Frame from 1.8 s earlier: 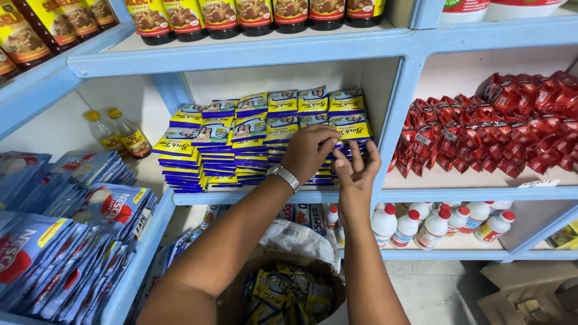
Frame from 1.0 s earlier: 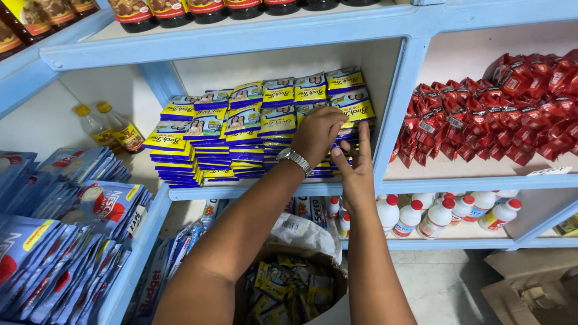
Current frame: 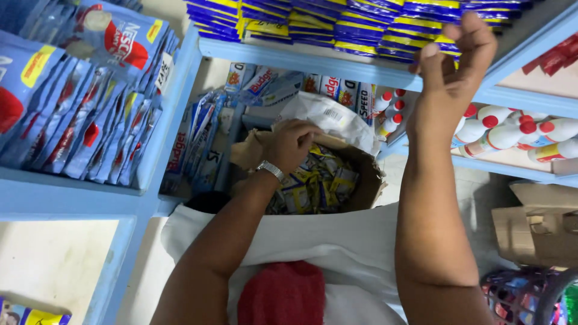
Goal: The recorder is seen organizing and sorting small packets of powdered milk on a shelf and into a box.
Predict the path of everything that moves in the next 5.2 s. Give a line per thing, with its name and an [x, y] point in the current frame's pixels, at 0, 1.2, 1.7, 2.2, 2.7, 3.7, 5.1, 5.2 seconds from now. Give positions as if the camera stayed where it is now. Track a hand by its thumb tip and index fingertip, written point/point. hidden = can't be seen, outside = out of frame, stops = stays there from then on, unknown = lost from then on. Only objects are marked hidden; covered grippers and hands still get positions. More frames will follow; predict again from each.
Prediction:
left hand: [312, 133]/[318, 132] [316, 189]/[314, 188] [313, 175]/[319, 174] [315, 165]/[322, 162] [309, 159]/[321, 157] [304, 160]/[308, 148] [319, 168]/[315, 159] [315, 164]/[307, 155]
right hand: [433, 45]/[470, 23] [315, 151]/[305, 138] [323, 162]/[313, 149] [332, 156]/[324, 148] [327, 156]/[321, 149] [332, 170]/[321, 146] [328, 161]/[320, 156] [325, 162]/[316, 157]

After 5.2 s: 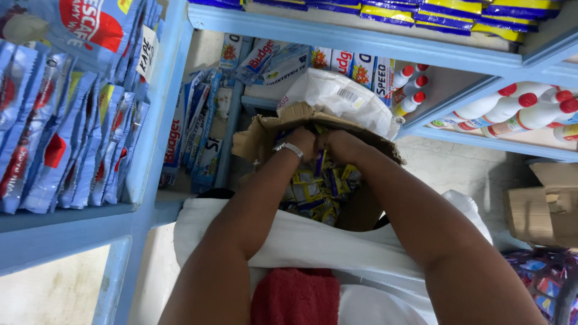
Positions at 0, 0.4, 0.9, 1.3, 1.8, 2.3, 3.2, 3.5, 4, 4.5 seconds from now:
yellow and blue Birch Tree twin milk sachet: [321, 155] [323, 151] [335, 137] [347, 126] [348, 128] [349, 113] outside outside outside outside
left hand: [317, 158]/[308, 148] [311, 139]/[308, 136] [301, 143]/[304, 120] [312, 109]/[313, 103] [308, 125]/[308, 108] [302, 89]/[301, 68] outside outside outside outside
right hand: [329, 156]/[319, 150] [328, 155]/[321, 130] [365, 136]/[363, 126] [397, 132]/[389, 127] [400, 139]/[392, 130] [392, 154]/[391, 132] [485, 10]/outside outside outside outside

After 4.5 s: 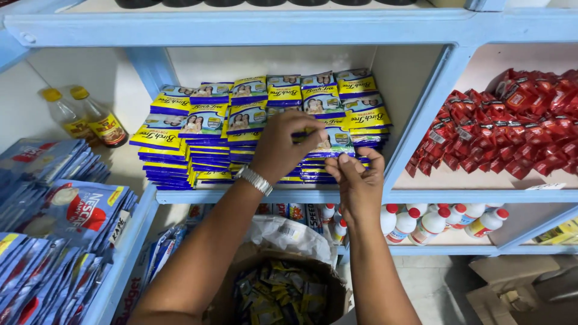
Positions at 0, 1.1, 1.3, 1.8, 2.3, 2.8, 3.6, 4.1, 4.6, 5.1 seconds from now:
left hand: [324, 136]/[320, 129] [323, 140]/[323, 130] [321, 143]/[323, 128] [297, 253]/[306, 244] [271, 303]/[267, 304] [262, 278]/[262, 282] [281, 262]/[287, 258] [278, 271]/[283, 258] [284, 277]/[286, 266] [290, 270]/[284, 263]
right hand: [344, 159]/[357, 149] [330, 171]/[354, 139] [328, 174]/[353, 139] [319, 183]/[338, 167] [262, 276]/[255, 265] [300, 293]/[290, 286] [284, 285]/[285, 276] [298, 278]/[294, 270] [293, 281]/[292, 272] [295, 277]/[292, 266]

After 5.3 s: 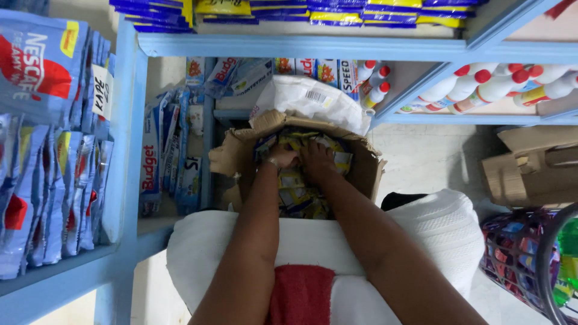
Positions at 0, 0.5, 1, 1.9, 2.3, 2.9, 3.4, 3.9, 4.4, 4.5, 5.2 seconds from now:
yellow and blue Birch Tree twin milk sachet: hidden hidden [304, 155] [303, 153] [304, 155] [319, 143] [331, 128] [319, 116] [317, 140] [315, 141] [281, 105]
left hand: [298, 151]/[292, 141] [296, 154]/[298, 148] [299, 158]/[298, 145] [304, 155]/[302, 138] [304, 156]/[305, 142] [313, 172]/[316, 154] [304, 160]/[305, 137] [273, 128]/[279, 114] [306, 154]/[303, 126] [306, 147]/[305, 130] [256, 98]/[262, 83]
right hand: [303, 161]/[303, 150] [312, 162]/[307, 149] [317, 160]/[314, 153] [316, 143]/[318, 139] [325, 138]/[320, 130] [339, 119]/[354, 130] [372, 99]/[371, 102] [373, 102]/[370, 94] [332, 129]/[329, 120] [323, 132]/[320, 125] [306, 153]/[301, 143]

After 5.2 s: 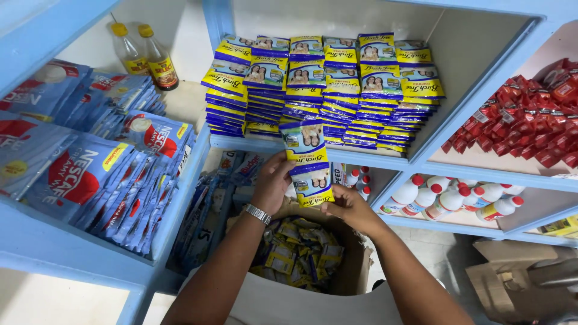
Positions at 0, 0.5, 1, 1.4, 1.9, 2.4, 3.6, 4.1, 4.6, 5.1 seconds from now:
yellow and blue Birch Tree twin milk sachet: [309, 166] [324, 132] [338, 92] [340, 75] [344, 65] [347, 54] [324, 94] stops
left hand: [292, 161]/[296, 153] [308, 124]/[304, 110] [320, 81]/[317, 75] [328, 86]/[322, 74] [328, 95]/[328, 83] [333, 88]/[334, 77] [324, 129]/[329, 113] [288, 217]/[289, 208] [284, 222]/[282, 223] [286, 220]/[285, 217]
right hand: [322, 206]/[319, 199] [337, 181]/[342, 170] [351, 142]/[361, 135] [353, 122]/[364, 114] [358, 108]/[365, 93] [347, 115]/[360, 90] [337, 153]/[344, 128] [295, 223]/[284, 213] [287, 233]/[283, 226] [262, 220]/[263, 218]

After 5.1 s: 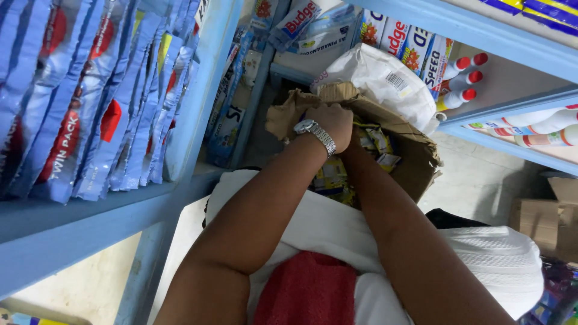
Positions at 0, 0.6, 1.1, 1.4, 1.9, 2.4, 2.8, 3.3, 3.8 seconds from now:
yellow and blue Birch Tree twin milk sachet: hidden hidden hidden [357, 131] [387, 137] [392, 146] [407, 146] [440, 128] [422, 99]
left hand: [342, 132]/[340, 126] [343, 133]/[344, 124] [335, 138]/[334, 134] [341, 136]/[344, 123] [378, 145]/[378, 129] [394, 150]/[391, 141] [386, 167]/[382, 151] [382, 150]/[388, 127] [360, 102]/[364, 82]
right hand: [304, 120]/[304, 117] [326, 132]/[323, 125] [344, 135]/[340, 125] [357, 130]/[357, 127] [399, 131]/[399, 123] [414, 123]/[426, 116] [462, 111]/[475, 107] [528, 96]/[528, 104] [506, 104]/[503, 112]

